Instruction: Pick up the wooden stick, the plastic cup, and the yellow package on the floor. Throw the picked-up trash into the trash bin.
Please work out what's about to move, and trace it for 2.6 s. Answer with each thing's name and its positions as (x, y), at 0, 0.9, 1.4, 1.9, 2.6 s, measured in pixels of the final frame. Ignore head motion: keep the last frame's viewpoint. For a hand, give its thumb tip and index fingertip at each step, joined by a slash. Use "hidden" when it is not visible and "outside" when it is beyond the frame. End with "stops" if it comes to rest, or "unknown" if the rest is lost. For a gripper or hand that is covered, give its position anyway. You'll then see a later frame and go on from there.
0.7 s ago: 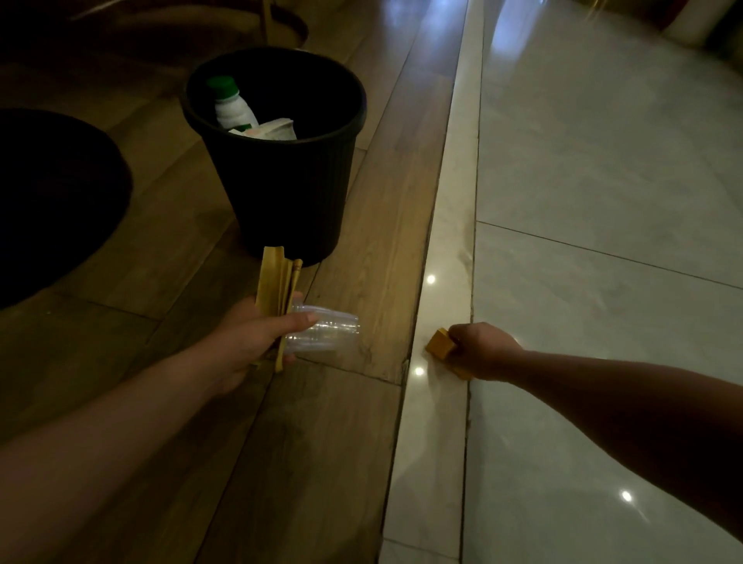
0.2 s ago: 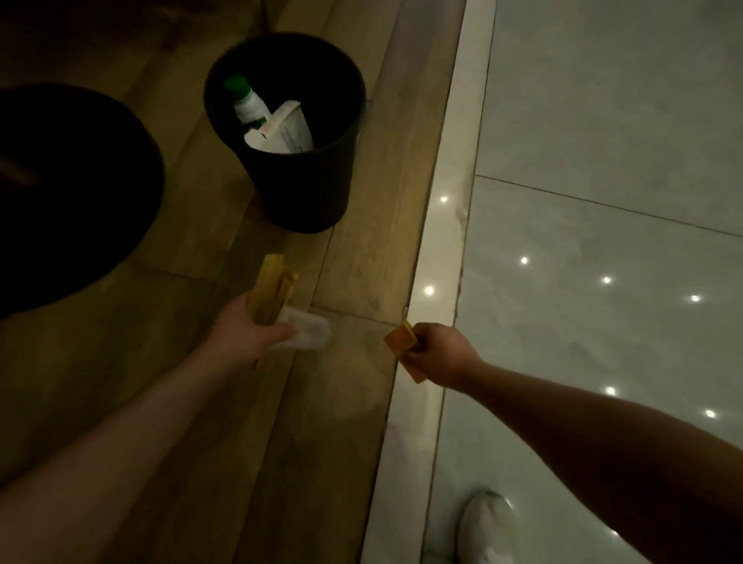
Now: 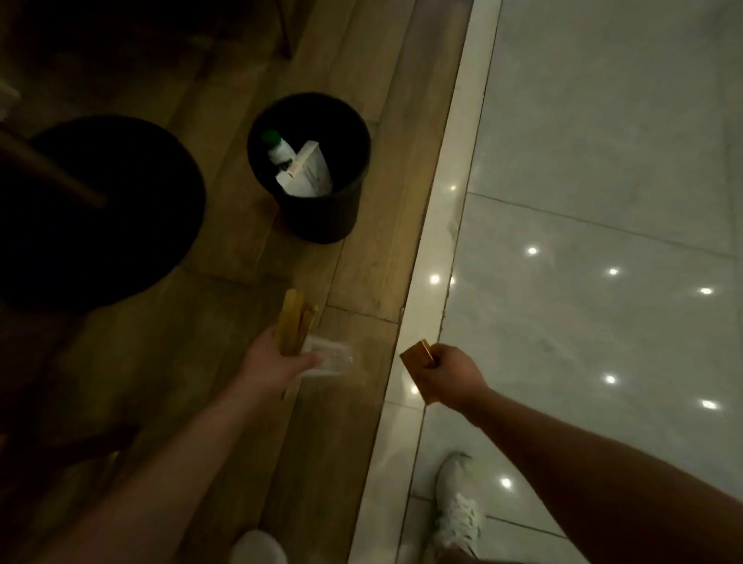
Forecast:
bundle of wooden sticks: (293, 328) hidden outside outside (303, 127)
clear plastic cup: (326, 357) outside outside outside (322, 100)
small yellow package: (421, 369) outside outside outside (313, 88)
right hand: (413, 365)/(418, 370) outside outside outside (307, 79)/(299, 86)

